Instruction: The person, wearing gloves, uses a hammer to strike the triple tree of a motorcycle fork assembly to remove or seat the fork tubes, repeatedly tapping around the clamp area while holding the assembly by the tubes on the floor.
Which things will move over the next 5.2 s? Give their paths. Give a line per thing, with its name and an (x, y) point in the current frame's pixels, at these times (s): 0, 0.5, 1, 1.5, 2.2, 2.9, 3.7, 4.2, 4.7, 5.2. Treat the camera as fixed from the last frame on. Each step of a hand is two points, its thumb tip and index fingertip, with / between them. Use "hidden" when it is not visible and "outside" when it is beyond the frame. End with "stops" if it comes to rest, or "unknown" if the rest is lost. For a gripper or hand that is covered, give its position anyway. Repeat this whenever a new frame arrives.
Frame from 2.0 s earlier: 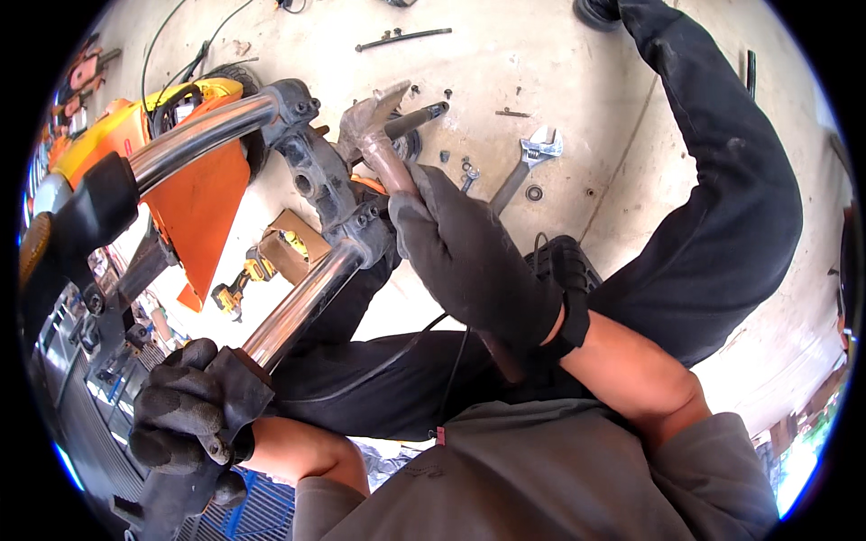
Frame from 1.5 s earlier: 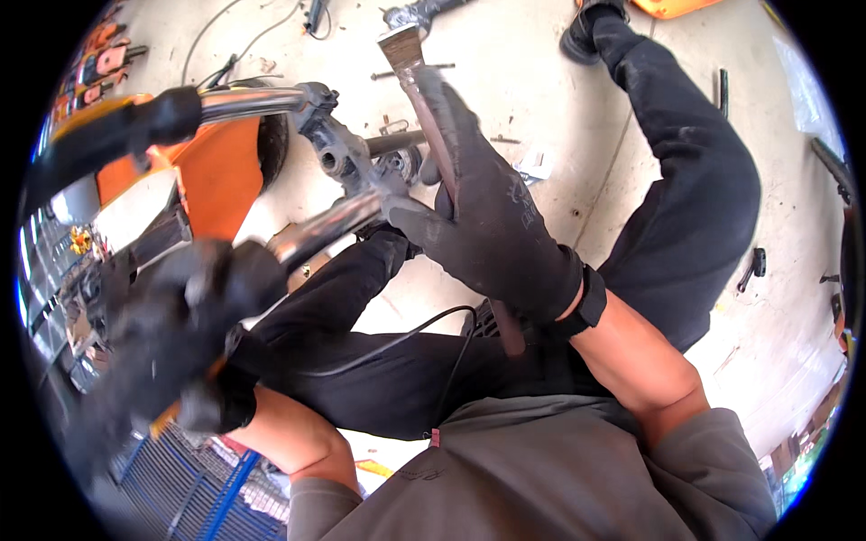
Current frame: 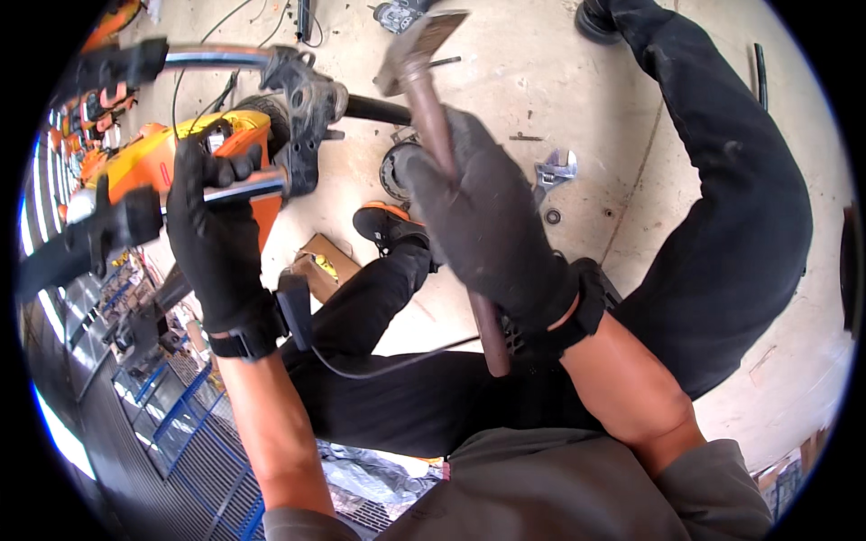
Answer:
motorcycle fork assembly with triple tree: (306, 119) (313, 134) (311, 144) (315, 146) (319, 146) (337, 187) stops
hammer with brown handle: (438, 146) (390, 152) (396, 157) (400, 154) (408, 143) (426, 174) (422, 184) (421, 178) (425, 176) (415, 183)
left hand: (189, 162)/(208, 147) (203, 204)/(233, 182) (232, 216)/(239, 183) (282, 231)/(256, 183) (278, 233)/(258, 186) (273, 293)/(284, 303) stops
right hand: (409, 158)/(416, 128) (392, 176)/(390, 164) (395, 176)/(400, 162) (392, 175)/(393, 157) (397, 165)/(398, 168) (435, 196)/(425, 185) (425, 217)/(439, 198) (429, 204)/(427, 177) (424, 212)/(430, 192) (419, 215)/(424, 185)

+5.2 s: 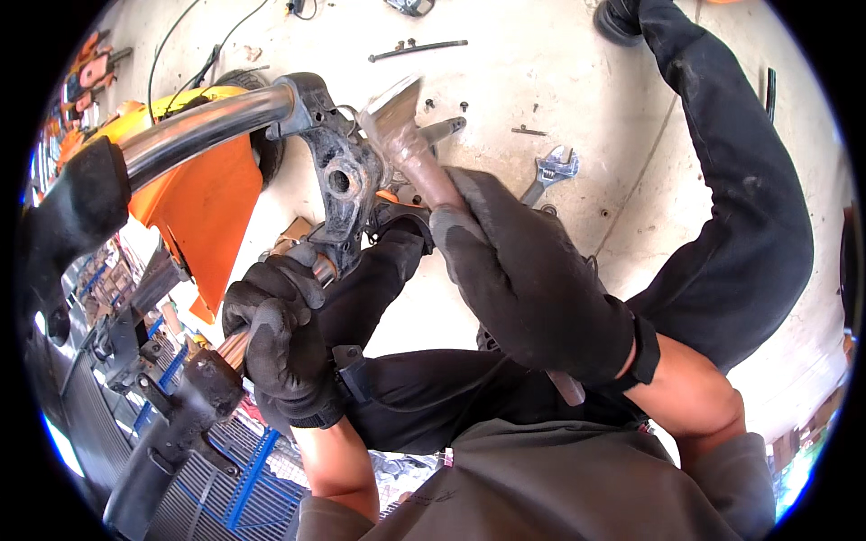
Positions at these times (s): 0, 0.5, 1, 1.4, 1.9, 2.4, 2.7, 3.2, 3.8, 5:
hammer with brown handle: (440, 192) (423, 191) (420, 217) (425, 206) (444, 210) (453, 228) (454, 216) (440, 228) (447, 228) (524, 200)
left hand: (272, 315)/(285, 322) (273, 316)/(282, 320) (266, 308)/(281, 324) (268, 310)/(280, 318) (275, 316)/(284, 322) (272, 309)/(283, 318) (273, 312)/(289, 322) (265, 299)/(292, 324) (267, 299)/(297, 322) (262, 305)/(292, 321)
right hand: (445, 232)/(447, 194) (461, 226)/(440, 179) (453, 228)/(434, 198) (453, 221)/(438, 195) (463, 216)/(442, 197) (452, 222)/(437, 203) (442, 234)/(451, 216) (434, 238)/(446, 213) (440, 234)/(439, 212) (457, 160)/(467, 169)

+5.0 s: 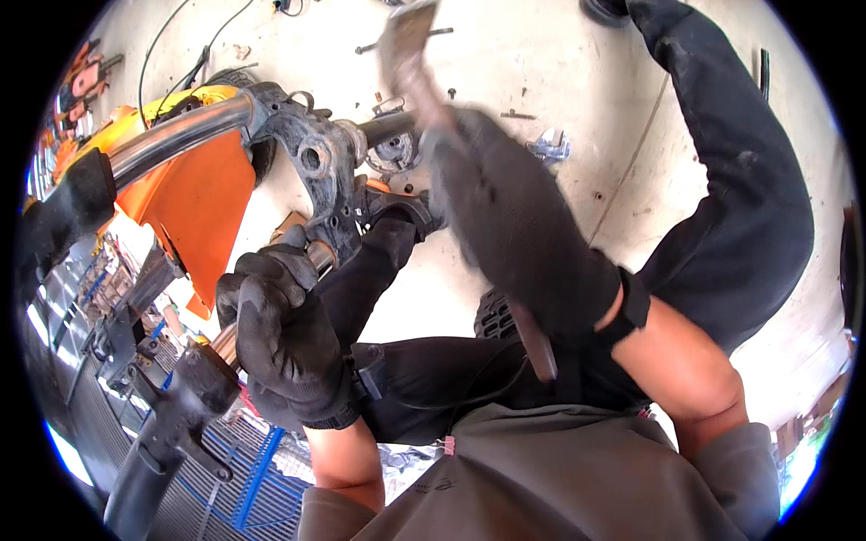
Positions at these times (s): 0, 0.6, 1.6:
motorcycle fork assembly with triple tree: (318, 166) (267, 183) (305, 154)
hammer with brown handle: (444, 135) (529, 99) (524, 80)
left hand: (246, 293)/(278, 309) (197, 290)/(233, 307) (227, 300)/(263, 330)
right hand: (435, 140)/(448, 151) (520, 112)/(551, 91) (296, 218)/(282, 238)

